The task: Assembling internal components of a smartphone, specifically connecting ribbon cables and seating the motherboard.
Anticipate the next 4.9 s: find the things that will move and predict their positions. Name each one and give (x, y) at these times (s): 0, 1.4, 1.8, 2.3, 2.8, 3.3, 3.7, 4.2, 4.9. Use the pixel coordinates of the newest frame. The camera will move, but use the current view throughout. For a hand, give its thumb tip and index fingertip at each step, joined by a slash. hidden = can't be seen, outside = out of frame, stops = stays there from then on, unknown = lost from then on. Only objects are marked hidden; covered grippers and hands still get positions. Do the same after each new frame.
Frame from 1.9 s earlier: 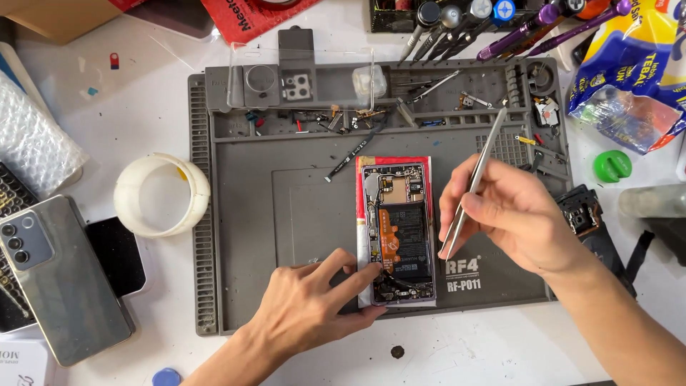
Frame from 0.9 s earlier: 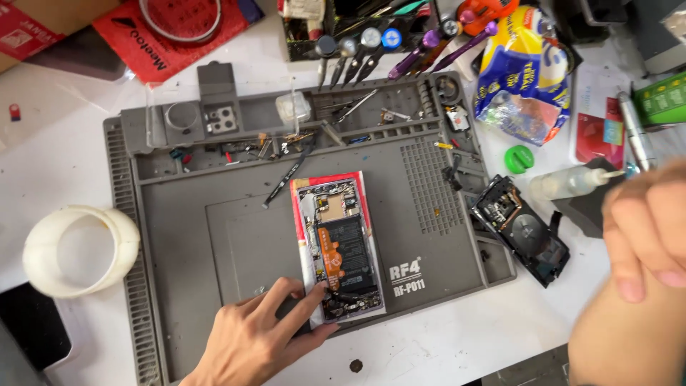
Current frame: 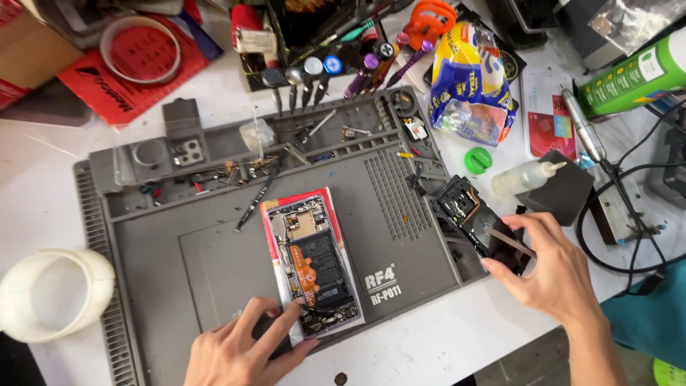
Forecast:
metal tweezers: (512, 243) (529, 314) (516, 310) (423, 272) (391, 212) outside outside outside (355, 14)
black phone inner cover with charging coil: (481, 226) (457, 225) stops
right hand: (490, 263)/(505, 223) (519, 274)/(518, 280) (509, 268)/(508, 272) (431, 305)/(427, 263) (404, 241)/(398, 205) (413, 9)/(422, 3) outside outside (333, 47)/(336, 40)

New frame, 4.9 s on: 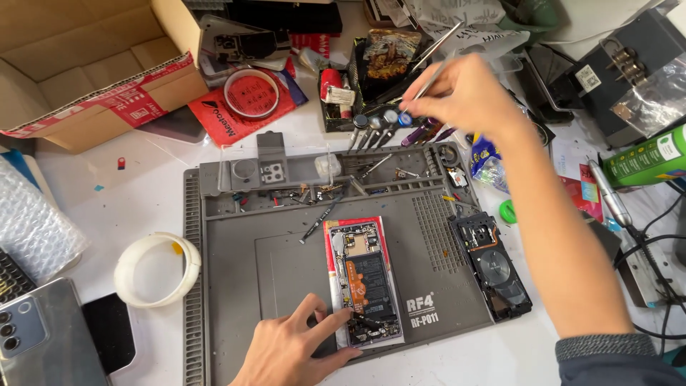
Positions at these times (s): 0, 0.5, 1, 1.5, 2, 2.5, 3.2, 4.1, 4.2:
metal tweezers: (427, 86) (419, 94) (426, 92) (424, 91) (417, 101) (420, 113) (406, 120) hidden hidden
right hand: (406, 107)/(408, 102) (415, 97)/(407, 108) (412, 112)/(411, 112) (410, 112)/(405, 113) (407, 119)/(402, 120) (427, 115)/(396, 91) (394, 322)/(391, 313) (373, 312)/(366, 308) (374, 310)/(367, 308)

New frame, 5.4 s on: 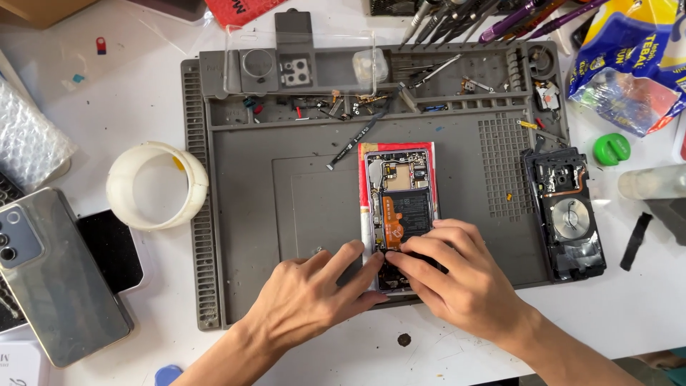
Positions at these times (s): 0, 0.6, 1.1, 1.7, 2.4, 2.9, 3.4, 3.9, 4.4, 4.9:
left hand: (384, 287)/(374, 258) (382, 290)/(363, 266) (381, 291)/(353, 269) (379, 289)/(354, 270) (377, 290)/(356, 268) (384, 291)/(366, 267) (385, 289)/(366, 264) (383, 289)/(362, 265) (378, 287)/(357, 267) (379, 287)/(357, 265)
right hand: (406, 265)/(393, 253) (401, 264)/(385, 252) (399, 261)/(388, 250) (391, 269)/(380, 255) (400, 267)/(383, 256) (419, 264)/(389, 254) (406, 261)/(401, 263) (406, 254)/(385, 252) (403, 252)/(383, 249) (404, 265)/(381, 249)

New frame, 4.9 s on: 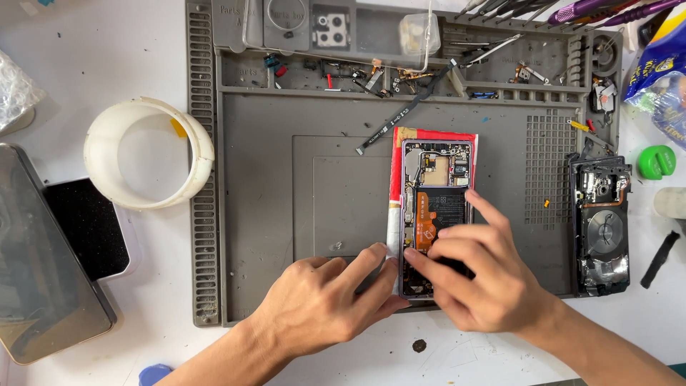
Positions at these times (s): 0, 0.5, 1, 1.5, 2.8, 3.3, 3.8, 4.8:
short black ribbon cable: (418, 269) (416, 271) (423, 272) (417, 269) (432, 264) stops
left hand: (408, 296)/(384, 268) (409, 296)/(405, 267) (411, 294)/(407, 263) (412, 299)/(409, 258) (412, 297)/(411, 257) (413, 299)/(408, 264) (414, 299)/(411, 270) (416, 303)/(416, 265)
right hand: (439, 273)/(413, 253) (452, 270)/(416, 255) (458, 267)/(428, 259) (456, 269)/(422, 253) (480, 257)/(450, 235) (484, 258)/(452, 231) (484, 258)/(456, 230) (490, 254)/(465, 240)

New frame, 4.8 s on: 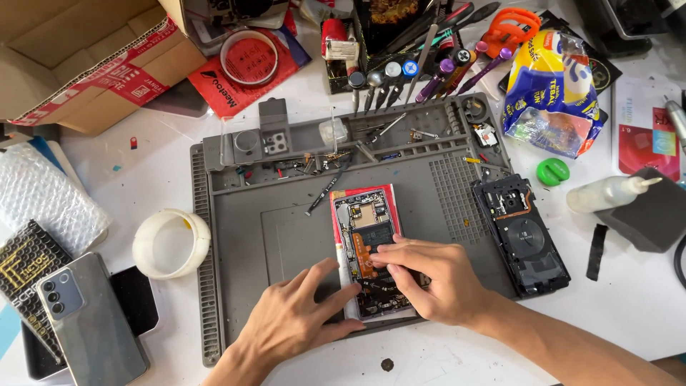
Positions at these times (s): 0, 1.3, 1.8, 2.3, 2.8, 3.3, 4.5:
right hand: (395, 266)/(377, 259) (418, 305)/(404, 296) (406, 304)/(395, 295) (404, 297)/(398, 295) (402, 319)/(393, 295) (407, 324)/(389, 302) (391, 336)/(388, 302)

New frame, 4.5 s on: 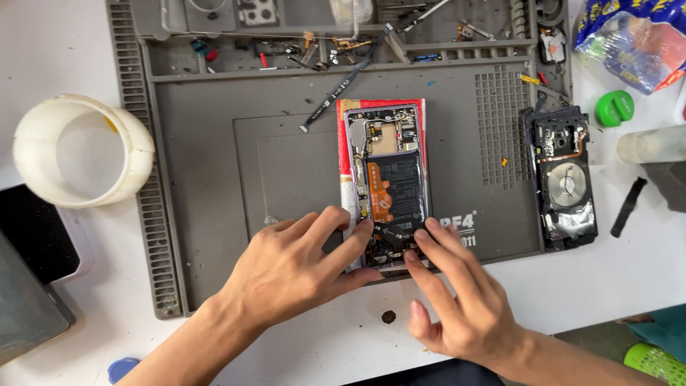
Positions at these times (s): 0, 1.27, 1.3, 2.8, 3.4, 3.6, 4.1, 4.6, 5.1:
left hand: (382, 266)/(361, 229) (382, 269)/(364, 228) (382, 269)/(364, 228) (384, 269)/(360, 235) (369, 271)/(362, 262) (350, 263)/(377, 260) (363, 253)/(365, 244) (357, 250)/(362, 259) (356, 246)/(362, 255)
right hand: (418, 302)/(409, 257) (467, 238)/(423, 242) (466, 237)/(423, 242) (479, 261)/(420, 247) (448, 257)/(419, 246) (451, 258)/(420, 247) (452, 258)/(421, 249) (444, 260)/(424, 250) (397, 264)/(395, 249)

